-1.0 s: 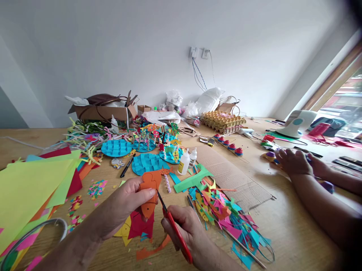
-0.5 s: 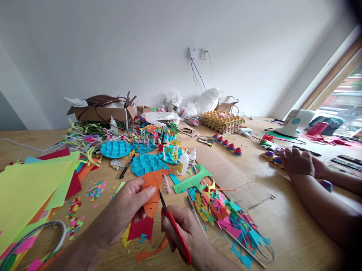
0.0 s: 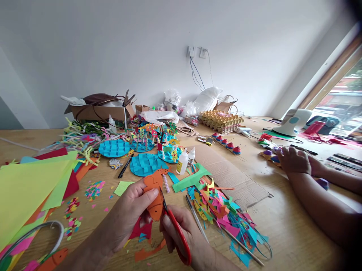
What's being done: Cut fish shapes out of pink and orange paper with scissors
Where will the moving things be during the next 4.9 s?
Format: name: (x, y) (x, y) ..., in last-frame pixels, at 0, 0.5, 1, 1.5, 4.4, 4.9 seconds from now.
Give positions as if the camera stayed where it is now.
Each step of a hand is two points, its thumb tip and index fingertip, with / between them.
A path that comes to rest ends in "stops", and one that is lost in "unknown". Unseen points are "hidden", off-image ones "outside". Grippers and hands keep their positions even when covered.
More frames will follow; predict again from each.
orange paper fish: (155, 197) (156, 197) (156, 197) (156, 199) (144, 206) (145, 200)
left hand: (163, 189)/(161, 195) (164, 189)/(160, 199) (162, 190)/(159, 199) (163, 193)/(159, 204) (158, 195)/(160, 199) (158, 191)/(161, 191)
right hand: (162, 214)/(163, 235) (163, 212)/(164, 233) (162, 211)/(163, 233) (161, 212)/(162, 233) (159, 223)/(174, 234) (159, 220)/(174, 234)

